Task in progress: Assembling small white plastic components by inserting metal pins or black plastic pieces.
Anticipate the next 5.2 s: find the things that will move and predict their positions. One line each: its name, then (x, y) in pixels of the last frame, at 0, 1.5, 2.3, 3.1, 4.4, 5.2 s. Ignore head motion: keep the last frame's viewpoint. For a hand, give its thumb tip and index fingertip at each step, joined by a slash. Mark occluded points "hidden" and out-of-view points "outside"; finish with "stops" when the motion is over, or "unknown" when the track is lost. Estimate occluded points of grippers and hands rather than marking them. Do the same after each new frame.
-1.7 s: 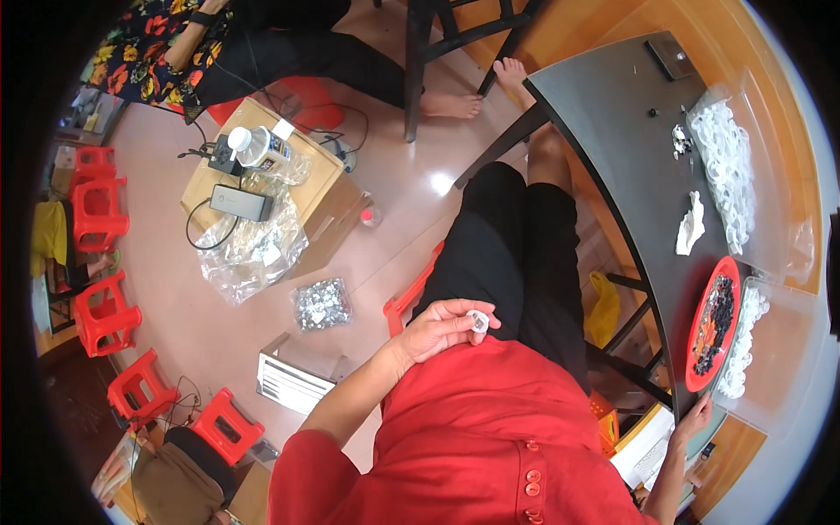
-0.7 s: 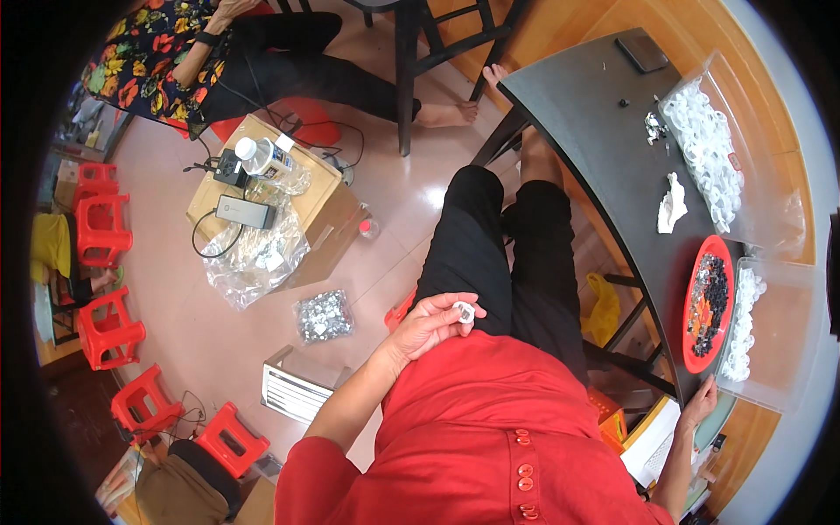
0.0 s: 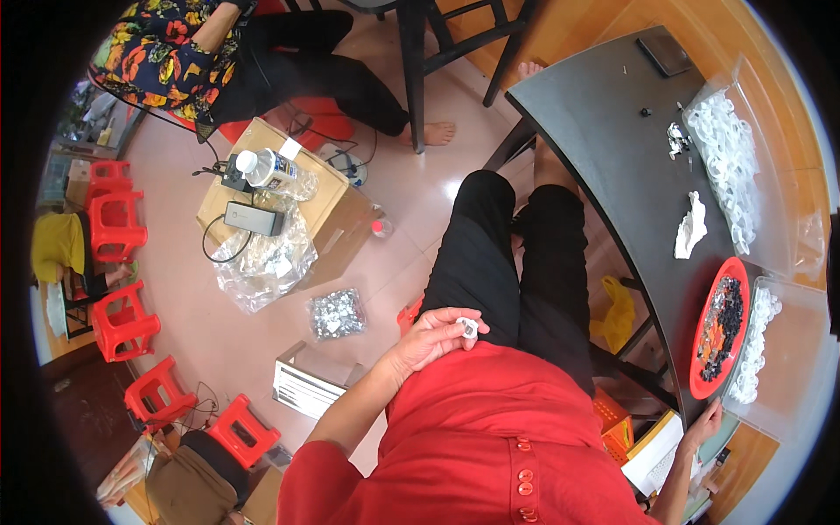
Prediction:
round white plastic housing: (467, 328) (598, 304) (727, 291) (707, 294) hidden hidden
left hand: (459, 327)/(476, 314) (579, 301)/(609, 281) (725, 292)/(737, 266) (706, 291)/(715, 277) (735, 352)/(724, 340) (744, 375)/(742, 366)
right hand: (718, 399)/(707, 405) (710, 398)/(700, 407) (710, 403)/(698, 414) (720, 336)/(722, 330) (733, 392)/(733, 389) (734, 411)/(737, 408)

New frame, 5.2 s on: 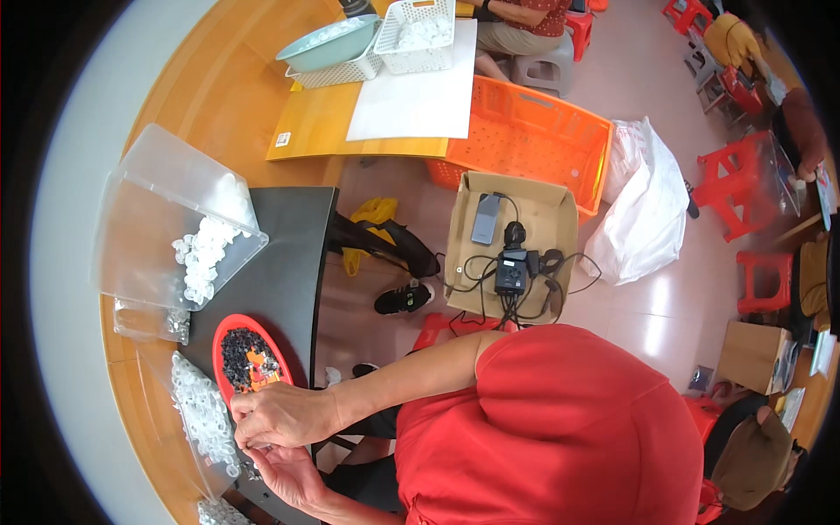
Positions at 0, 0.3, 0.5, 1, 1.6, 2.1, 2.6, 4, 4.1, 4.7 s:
round white plastic housing: hidden (259, 442) (264, 445) (277, 443) (277, 455) (275, 462) (279, 453) (275, 444) stops
small black and metal insert: hidden hidden hidden hidden (272, 464) (269, 468) (270, 461) (263, 451) stops
left hand: (247, 453)/(242, 427) (244, 453)/(240, 423) (251, 453)/(247, 425) (263, 452)/(261, 428) (268, 465)/(265, 451) (268, 469)/(269, 460) (268, 461)/(269, 452) (262, 451)/(266, 444) stops
right hand: (257, 448)/(252, 444) (255, 446)/(252, 441) (257, 446)/(254, 439) (269, 446)/(264, 437) (345, 114)/(342, 105) (507, 109)/(517, 92) (515, 132)/(515, 109) (507, 159)/(512, 134) (507, 160)/(512, 137) (515, 503)/(506, 488)

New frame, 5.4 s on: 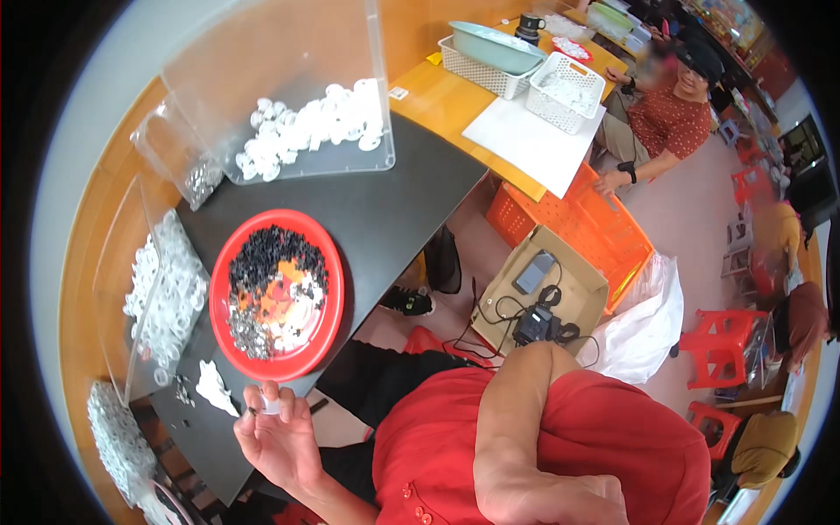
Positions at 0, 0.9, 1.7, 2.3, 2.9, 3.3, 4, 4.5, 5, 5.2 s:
round white plastic housing: (269, 406) (312, 441) (354, 436) (345, 435) (342, 435) (345, 436) stops
left hand: (245, 414)/(255, 406) (294, 446)/(303, 441) (339, 436)/(343, 434) (329, 436)/(333, 431) (326, 437)/(331, 435) (330, 438)/(333, 436) (336, 436)/(338, 432) stops
right hand: outside (408, 397)/(436, 394) outside outside outside (408, 414)/(424, 404) (451, 380)/(461, 382) (455, 365)/(459, 368) (446, 366)/(452, 367) (434, 371)/(441, 377)

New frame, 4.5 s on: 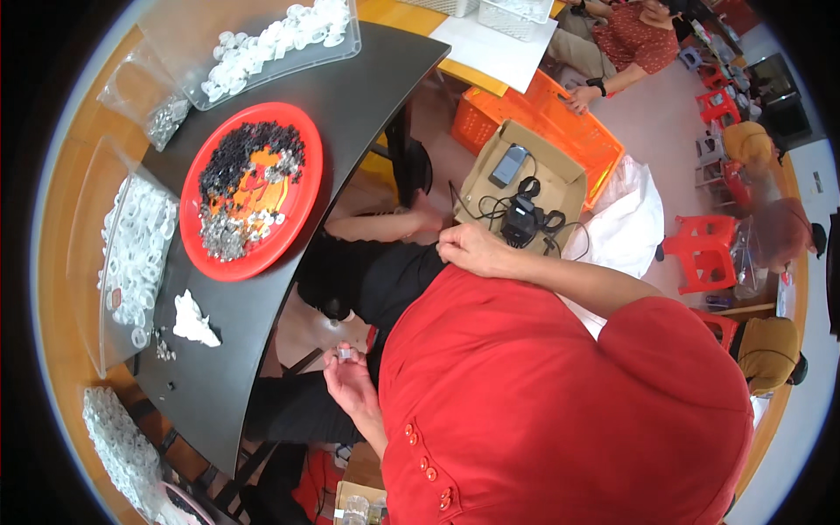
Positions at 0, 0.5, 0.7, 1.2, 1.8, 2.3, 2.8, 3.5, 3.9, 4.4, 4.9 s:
round white plastic housing: (345, 353) (344, 354) (346, 356) (346, 350) (339, 354) (342, 356) (327, 388) hidden hidden hidden (113, 154)
small black and metal insert: hidden hidden hidden hidden hidden hidden hidden (149, 178) (124, 161) (107, 133) (107, 136)
left hand: (333, 361)/(335, 359) (329, 360)/(332, 354) (330, 361)/(333, 354) (330, 353)/(333, 351) (322, 358)/(333, 357) (325, 360)/(332, 358) (310, 398)/(315, 393) (146, 196)/(152, 192) (122, 172)/(128, 167) (108, 143)/(113, 140) (103, 148)/(109, 142)
right hand: (445, 250)/(450, 256) (436, 250)/(443, 253) (425, 246)/(433, 255) (671, 499)/(640, 466) (741, 484)/(706, 470) unknown

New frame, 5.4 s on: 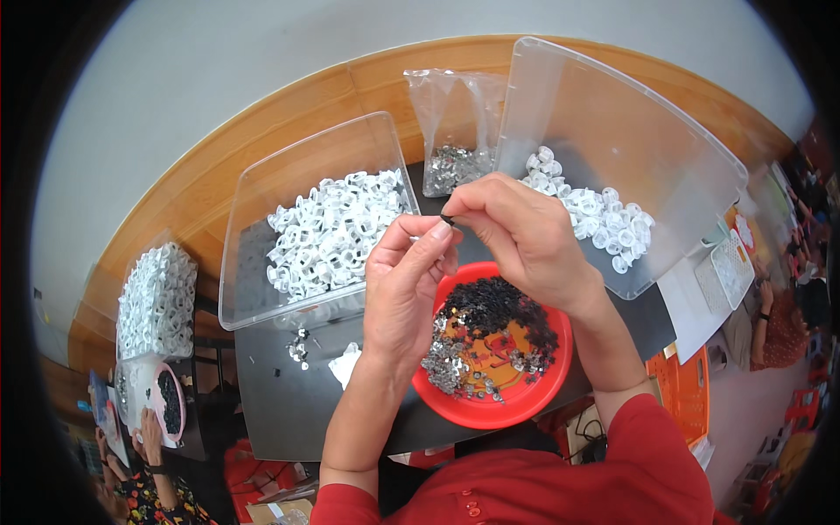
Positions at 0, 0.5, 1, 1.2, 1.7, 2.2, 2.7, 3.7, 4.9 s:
round white plastic housing: (446, 247) (447, 251) (454, 257) (455, 261) (437, 253) (439, 224) (438, 219) (448, 218) (432, 224)
small black and metal insert: (448, 219) (452, 227) (457, 225) (458, 236) (442, 226) (460, 196) (453, 204) (450, 224) (438, 229)
left hand: (439, 229)/(441, 226) (437, 228)/(446, 229) (442, 231)/(453, 236) (446, 236)/(460, 242) (426, 228)/(444, 242) (403, 218)/(442, 198) (421, 221)/(437, 192) (429, 222)/(445, 195) (416, 228)/(428, 196)
right hand: (464, 220)/(464, 206) (471, 220)/(466, 214) (476, 222)/(466, 213) (477, 229)/(469, 223) (469, 227)/(469, 215) (476, 204)/(476, 194) (474, 205)/(476, 193) (475, 225)/(474, 212) (460, 231)/(464, 221)

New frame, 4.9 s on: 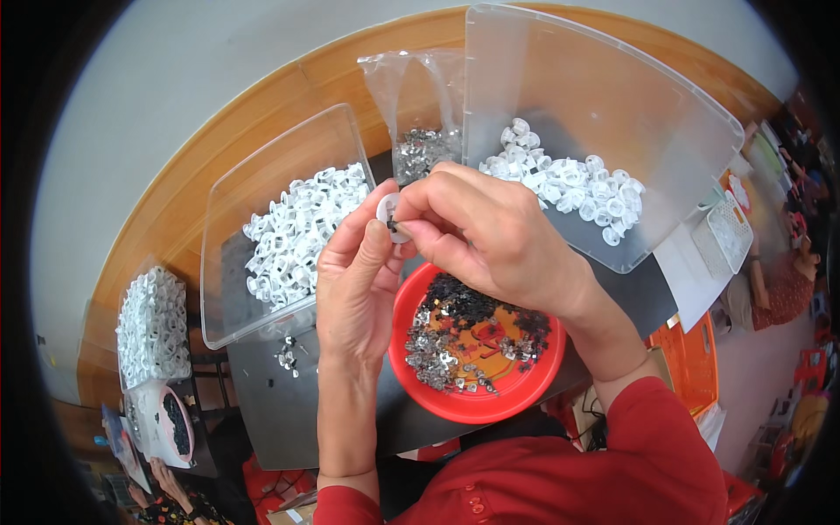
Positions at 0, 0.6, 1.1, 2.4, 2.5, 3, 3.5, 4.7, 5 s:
round white plastic housing: (392, 218) (369, 207) hidden hidden hidden hidden hidden hidden hidden
left hand: (373, 225)/(386, 187) (356, 222)/(357, 186) (255, 230)/(303, 188) (476, 242)/(464, 202) (476, 243)/(460, 198) (466, 234)/(460, 202) (462, 237)/(467, 220) (440, 228)/(463, 223) (432, 220)/(454, 213)
right hand: (419, 223)/(420, 211) (416, 217)/(416, 205) (515, 201)/(519, 194) (482, 256)/(479, 233) (481, 257)/(475, 226) (484, 257)/(479, 221) (483, 257)/(488, 212) (485, 256)/(478, 219) (495, 255)/(492, 228)

